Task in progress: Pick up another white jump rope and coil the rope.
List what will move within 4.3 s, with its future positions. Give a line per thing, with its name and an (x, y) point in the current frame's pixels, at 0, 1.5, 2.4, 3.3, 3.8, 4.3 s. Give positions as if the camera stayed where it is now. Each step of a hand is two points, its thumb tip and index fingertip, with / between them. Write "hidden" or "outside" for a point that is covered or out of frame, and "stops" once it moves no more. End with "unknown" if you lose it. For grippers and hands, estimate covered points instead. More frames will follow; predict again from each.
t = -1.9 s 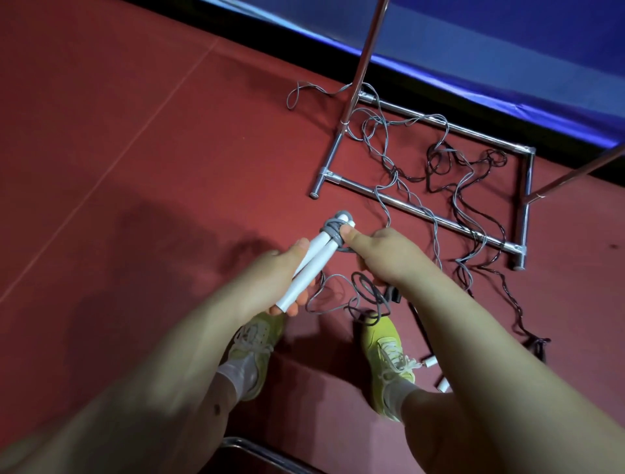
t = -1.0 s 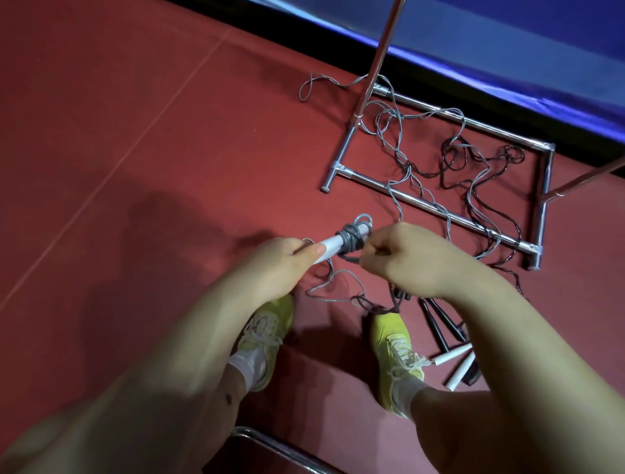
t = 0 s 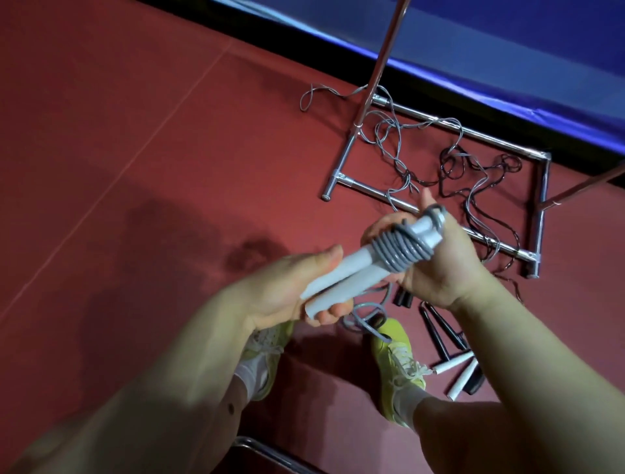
white-handled jump rope with gray cord: (376, 261) (366, 240) (350, 251) (354, 249) (373, 244) (365, 251)
left hand: (343, 250)/(368, 290) (354, 239)/(359, 268) (326, 233)/(337, 291) (340, 249)/(333, 259) (336, 230)/(370, 276) (347, 229)/(388, 301)
right hand: (413, 184)/(383, 231) (371, 213)/(368, 239) (358, 224)/(357, 270) (349, 219)/(348, 269) (363, 225)/(360, 247) (351, 224)/(348, 250)

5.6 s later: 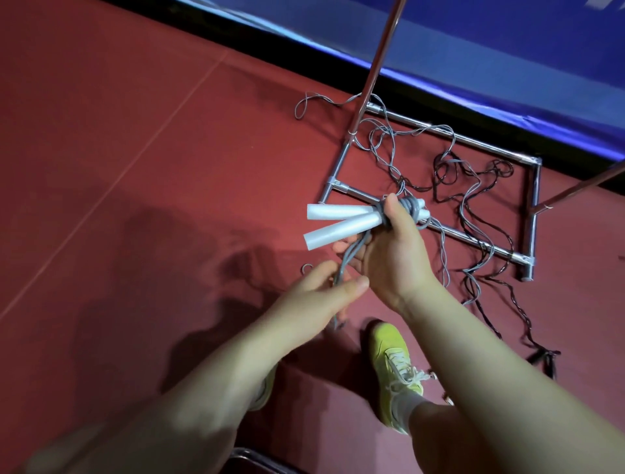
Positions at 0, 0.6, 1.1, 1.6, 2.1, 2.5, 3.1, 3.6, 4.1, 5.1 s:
white-handled jump rope with gray cord: (371, 217) (360, 241) (347, 251) (329, 250) (341, 251) (401, 235) (391, 237) (366, 244) (366, 242) (363, 237)
left hand: (372, 281)/(353, 288) (307, 224)/(365, 283) (314, 235)/(340, 296) (308, 237)/(321, 282) (344, 263)/(314, 262) (368, 207)/(393, 272) (357, 214)/(378, 282) (350, 236)/(356, 272) (358, 251)/(338, 255) (345, 224)/(367, 282)
right hand: (381, 194)/(356, 216) (358, 208)/(370, 252) (350, 227)/(362, 266) (335, 227)/(346, 271) (339, 219)/(349, 267) (402, 202)/(383, 231) (395, 207)/(394, 256) (386, 222)/(363, 237) (370, 214)/(372, 252) (376, 208)/(372, 260)

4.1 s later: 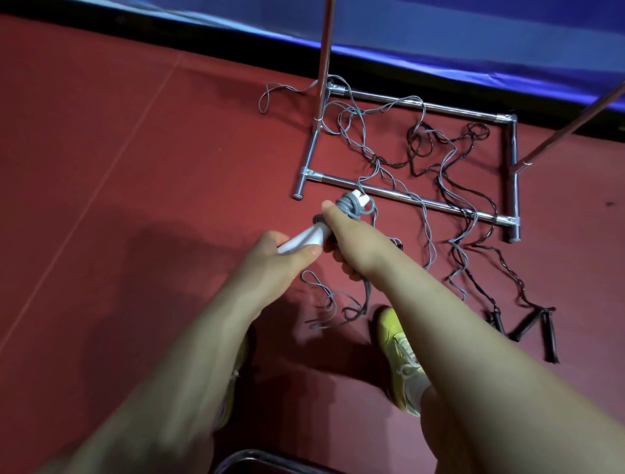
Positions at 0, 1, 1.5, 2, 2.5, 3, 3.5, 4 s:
white-handled jump rope with gray cord: (320, 231) (313, 226) (326, 217) (350, 201) (344, 200) (318, 223) (338, 211) (338, 212)
left hand: (314, 241)/(297, 248) (292, 215)/(322, 272) (321, 220)/(308, 253) (287, 196)/(358, 265) (307, 204)/(362, 255) (294, 217)/(319, 267) (318, 235)/(319, 249) (323, 227)/(349, 269)
right hand: (319, 201)/(326, 240) (323, 194)/(326, 248) (320, 187)/(328, 240) (342, 168)/(337, 208) (339, 162)/(337, 212) (315, 192)/(329, 243) (328, 191)/(329, 213) (334, 182)/(314, 221)

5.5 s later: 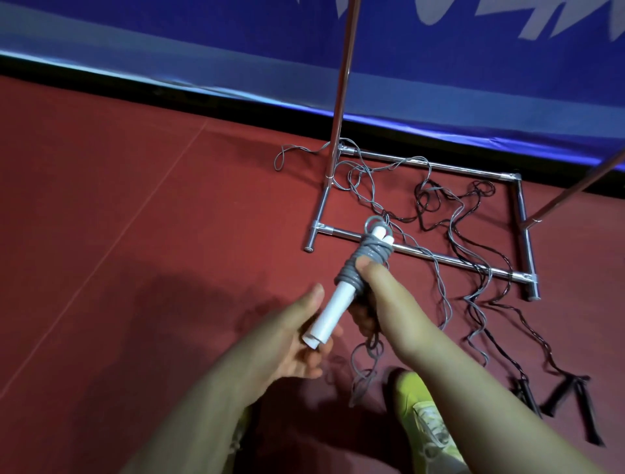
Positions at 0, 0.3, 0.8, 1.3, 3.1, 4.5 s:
white-handled jump rope with gray cord: (351, 282) (346, 277) (337, 285) (347, 281) (330, 301) (331, 286)
left hand: (328, 290)/(346, 334) (341, 305)/(335, 318) (335, 320)/(309, 322) (311, 278)/(356, 347) (308, 282)/(327, 338) (324, 284)/(343, 327)
right hand: (348, 265)/(340, 295) (345, 259)/(335, 296) (340, 263)/(351, 312) (347, 264)/(353, 315) (329, 274)/(349, 326) (337, 255)/(334, 302)

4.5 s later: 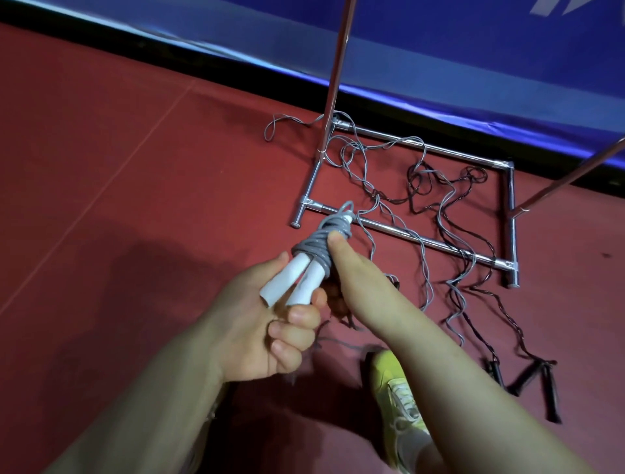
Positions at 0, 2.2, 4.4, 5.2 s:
white-handled jump rope with gray cord: (312, 257) (320, 285) (318, 281) (304, 272)
left hand: (306, 253)/(323, 299) (319, 265)/(323, 326) (312, 259)/(310, 316) (313, 281)/(287, 293)
right hand: (322, 225)/(315, 275) (315, 241)/(320, 290) (311, 232)/(324, 286) (312, 242)/(317, 280)

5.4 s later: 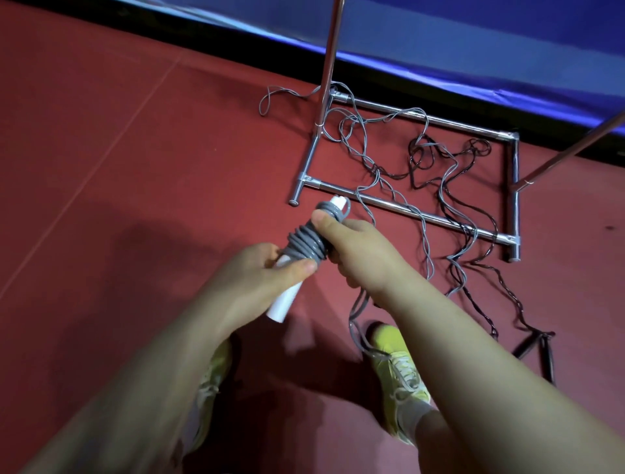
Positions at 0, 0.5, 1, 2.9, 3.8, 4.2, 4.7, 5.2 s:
white-handled jump rope with gray cord: (305, 252) (324, 264) (313, 261) (326, 253) hidden hidden hidden hidden
left hand: (326, 265)/(297, 278) (323, 215)/(364, 267) (320, 242)/(303, 293) (316, 226)/(318, 270) unknown
right hand: (309, 211)/(329, 249) (328, 209)/(325, 242) (300, 219)/(325, 250) (330, 196)/(337, 250) unknown

